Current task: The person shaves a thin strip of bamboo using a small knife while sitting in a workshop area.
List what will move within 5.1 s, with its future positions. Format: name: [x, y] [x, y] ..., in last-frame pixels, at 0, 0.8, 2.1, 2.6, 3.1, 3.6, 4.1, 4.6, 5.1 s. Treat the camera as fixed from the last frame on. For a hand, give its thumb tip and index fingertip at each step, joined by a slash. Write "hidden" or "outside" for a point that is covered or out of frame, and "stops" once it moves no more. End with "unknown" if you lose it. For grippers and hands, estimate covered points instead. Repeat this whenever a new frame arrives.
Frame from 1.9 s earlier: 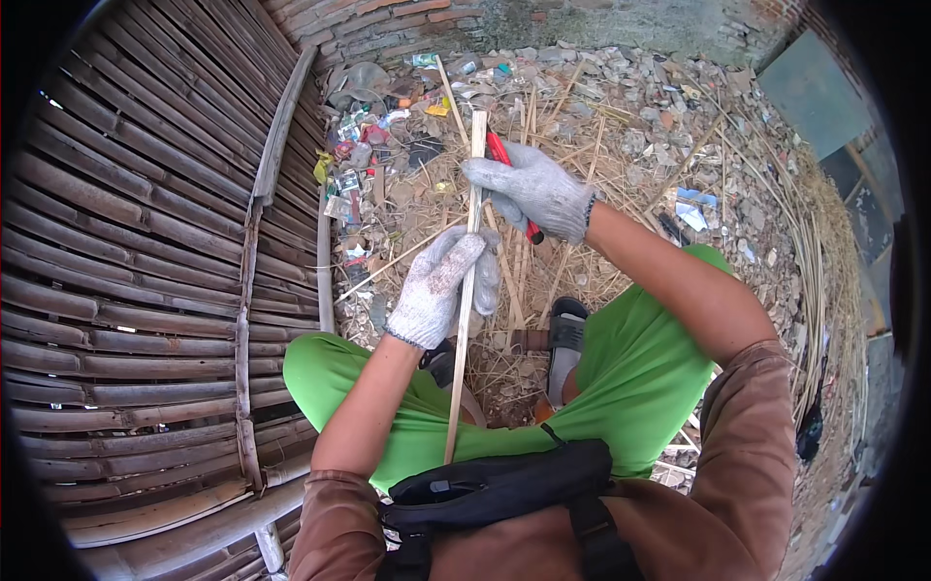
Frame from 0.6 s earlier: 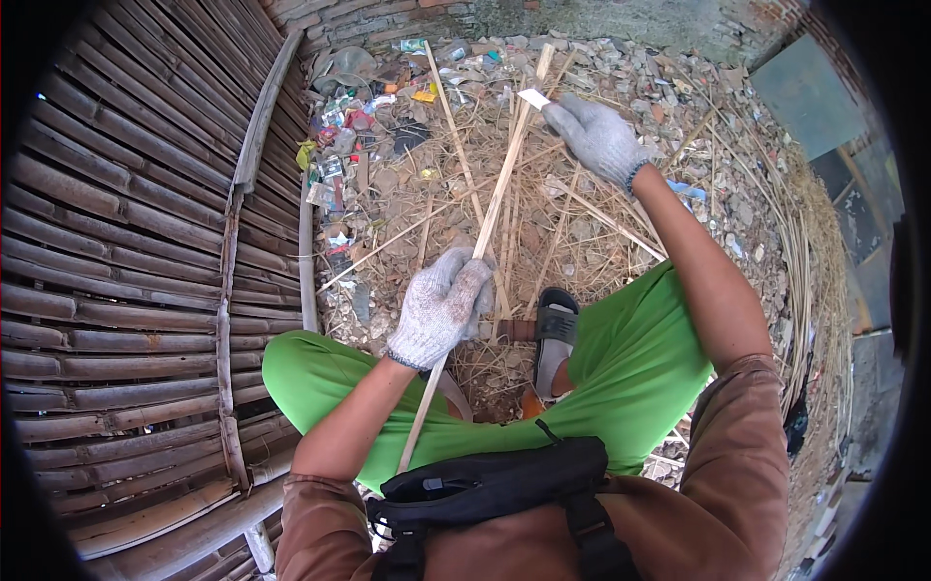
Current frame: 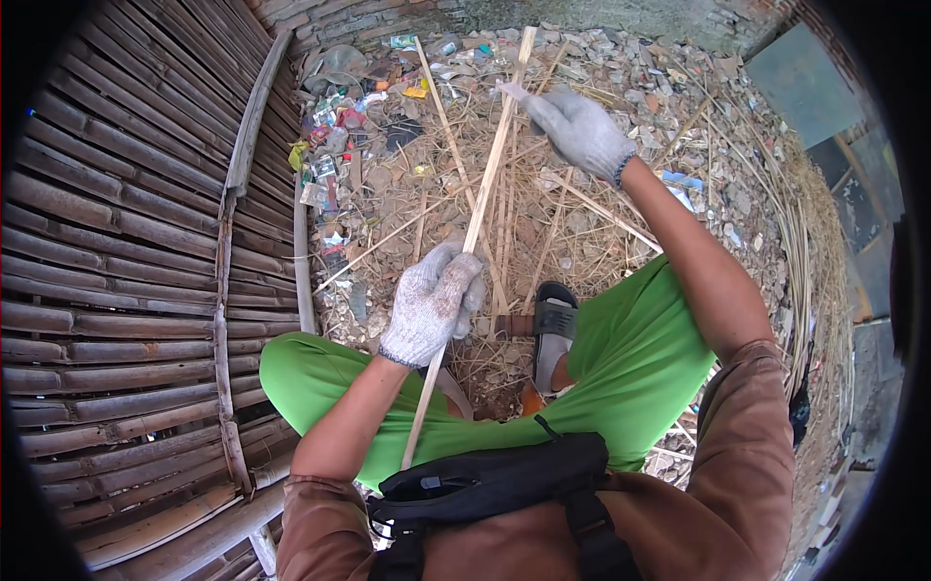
thin bamboo strip: [473, 237] [476, 256] [427, 285] [418, 271] [440, 327] [433, 337] [431, 343] [430, 362] [431, 368]
small red-handled knife: [541, 113] [537, 141] [500, 172] [450, 201] [477, 290] [471, 286] [472, 273] stops
left hand: [471, 260]/[481, 268] [474, 275]/[490, 268] [440, 248]/[450, 244] [424, 278]/[438, 286] [438, 360]/[451, 370] [435, 356]/[448, 367] [424, 393]/[436, 401] [418, 433]/[432, 439] [423, 417]/[438, 425]
right hand: [522, 103]/[544, 129] [533, 143]/[541, 138] [488, 179]/[495, 171] [415, 217]/[448, 224] [467, 277]/[496, 264] [456, 300]/[485, 288] [456, 283]/[487, 274] [456, 284]/[490, 275] [453, 286]/[482, 273]

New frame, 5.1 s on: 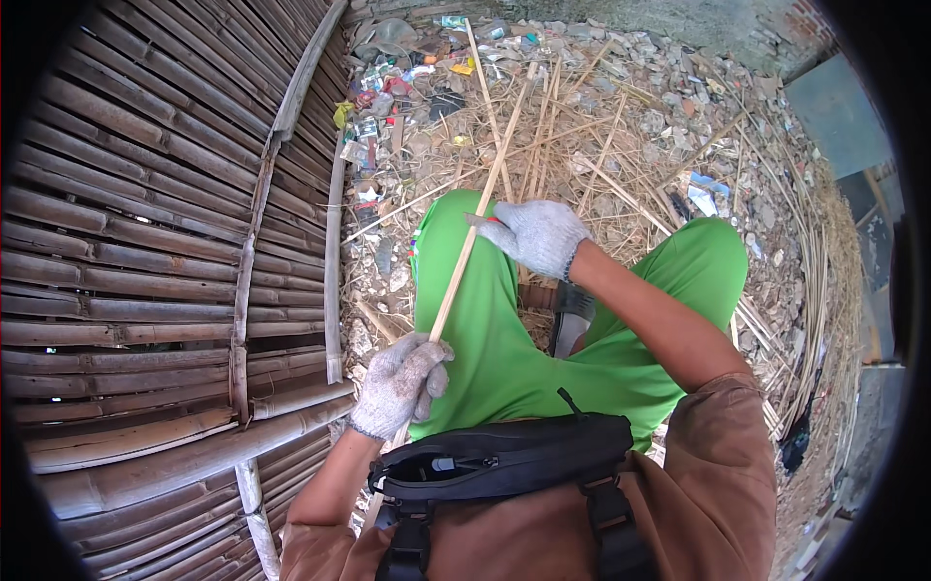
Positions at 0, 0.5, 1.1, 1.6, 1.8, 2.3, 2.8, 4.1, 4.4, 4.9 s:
thin bamboo strip: [448, 301] [449, 290] [445, 310] [442, 289] [442, 291] [433, 316] [424, 343] [429, 333] [423, 337] [439, 291]
left hand: [434, 347]/[447, 360] [443, 324]/[454, 337] [422, 387]/[433, 394] [434, 325]/[443, 335] [433, 328]/[441, 340] [415, 381]/[423, 392] [385, 443]/[398, 446] [402, 418]/[415, 422] [406, 423]/[413, 425] [441, 309]/[447, 324]

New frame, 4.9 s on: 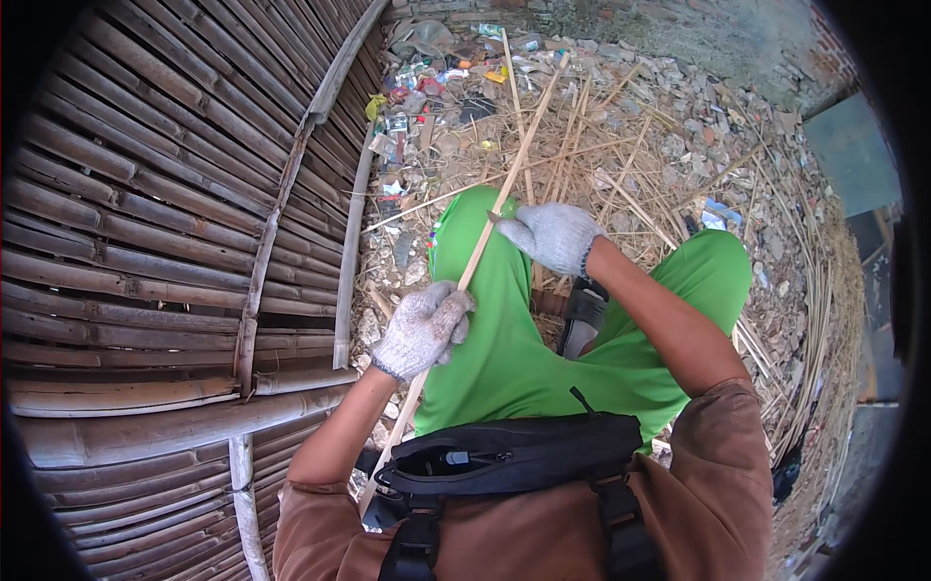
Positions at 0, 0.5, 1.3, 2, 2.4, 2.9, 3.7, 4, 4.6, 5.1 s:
thin bamboo strip: [465, 279] [471, 277] [460, 315] [461, 285] [461, 294] [449, 310] [437, 340] [436, 348] [452, 315] [450, 331]
small red-handled knife: [515, 225] [518, 226] [528, 217] [519, 225] [520, 220] [515, 222] [532, 214] [524, 216] stops
left hand: [466, 295]/[469, 312] [465, 309]/[469, 327] [431, 397]/[433, 399] [485, 254]/[490, 271] [466, 298]/[470, 317] [439, 339]/[446, 355] [409, 404]/[413, 413] [412, 405]/[426, 411] [484, 266]/[490, 283] [461, 315]/[466, 332]

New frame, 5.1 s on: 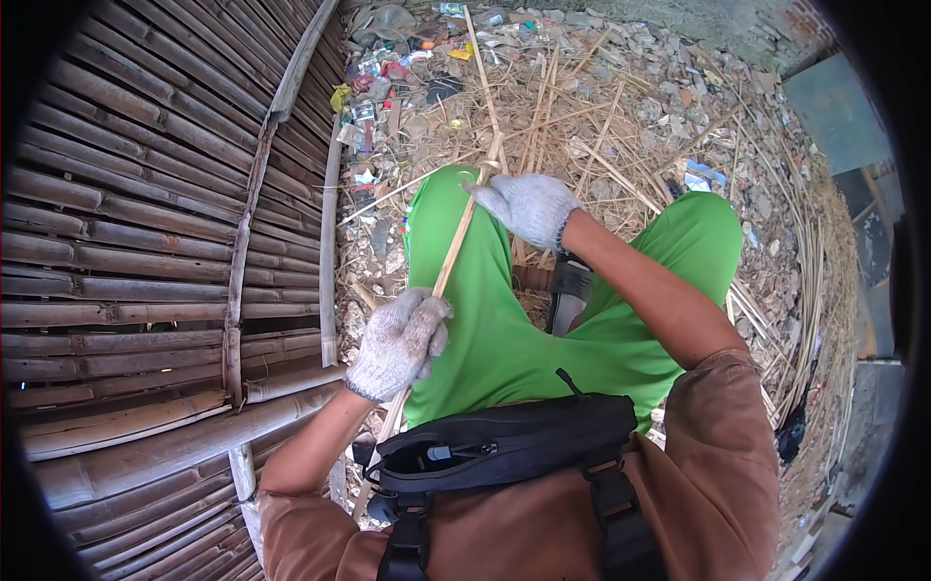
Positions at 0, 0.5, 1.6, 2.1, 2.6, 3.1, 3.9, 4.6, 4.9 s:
thin bamboo strip: [428, 320] [430, 308] [399, 314] [377, 261] [415, 309] [411, 308] [408, 313] [419, 316] [421, 320]
small red-handled knife: [495, 190] [491, 196] [537, 137] [534, 123] [497, 153] [494, 186] [488, 177] [495, 182] [495, 181]
left hand: [437, 302]/[445, 319] [449, 266]/[457, 284] [395, 343]/[409, 355] [378, 269]/[395, 274] [416, 305]/[432, 313] [422, 274]/[437, 289] [415, 281]/[433, 294] [428, 289]/[444, 305] [427, 295]/[444, 310]
right hand: [471, 193]/[505, 206] [467, 197]/[502, 207] [516, 125]/[539, 145] [510, 130]/[533, 132] [466, 156]/[483, 175] [474, 194]/[499, 185] [470, 185]/[502, 183] [478, 189]/[507, 188] [478, 186]/[502, 184]

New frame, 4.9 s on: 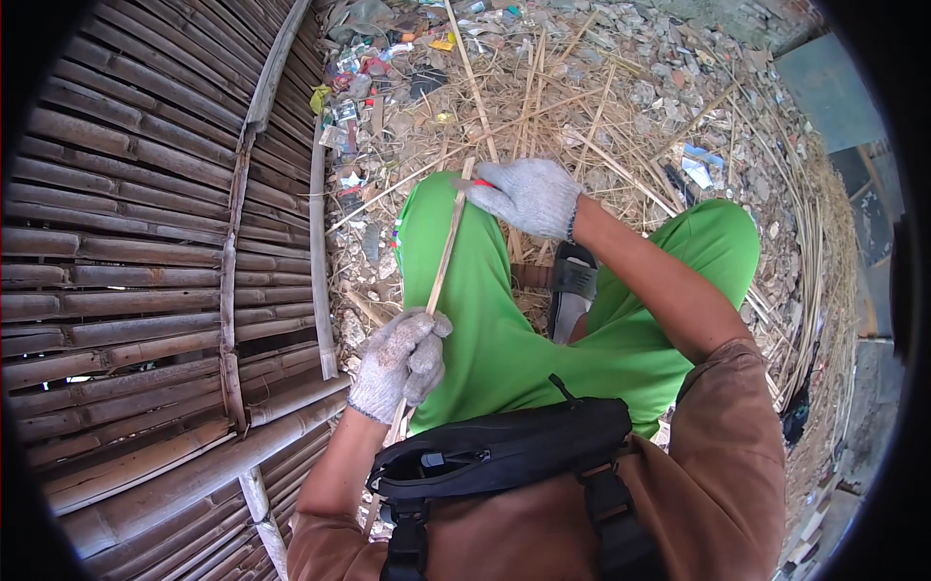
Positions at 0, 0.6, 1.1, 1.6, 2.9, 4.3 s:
small red-handled knife: [487, 184] [551, 126] [491, 176] [486, 184] [490, 181] [484, 187]
left hand: [423, 316]/[442, 330] [415, 339]/[437, 352] [431, 318]/[443, 331] [426, 314]/[447, 328] [421, 317]/[443, 329] [424, 312]/[431, 312]
right hand: [470, 192]/[494, 186] [518, 131]/[539, 137] [476, 187]/[495, 177] [471, 193]/[495, 186] [471, 189]/[500, 185] [470, 197]/[493, 188]

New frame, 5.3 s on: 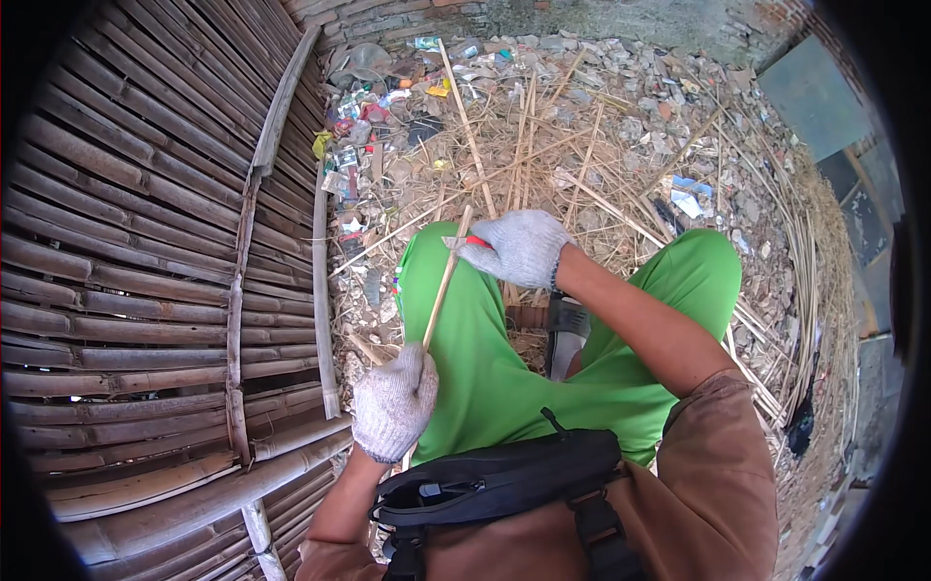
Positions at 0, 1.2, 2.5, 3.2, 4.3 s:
thin bamboo strip: [416, 378] [418, 377] [427, 374] [433, 361] [425, 363]
small red-handled knife: [479, 243] [488, 224] [467, 213] [499, 184] [479, 247]
left hand: [429, 363]/[422, 361] [429, 362]/[433, 365] [445, 306]/[453, 293] [435, 347]/[438, 322] [428, 344]/[446, 333]
right hand: [461, 253]/[494, 253] [469, 234]/[498, 237] [445, 224]/[468, 222] [473, 190]/[488, 204] [455, 255]/[498, 261]

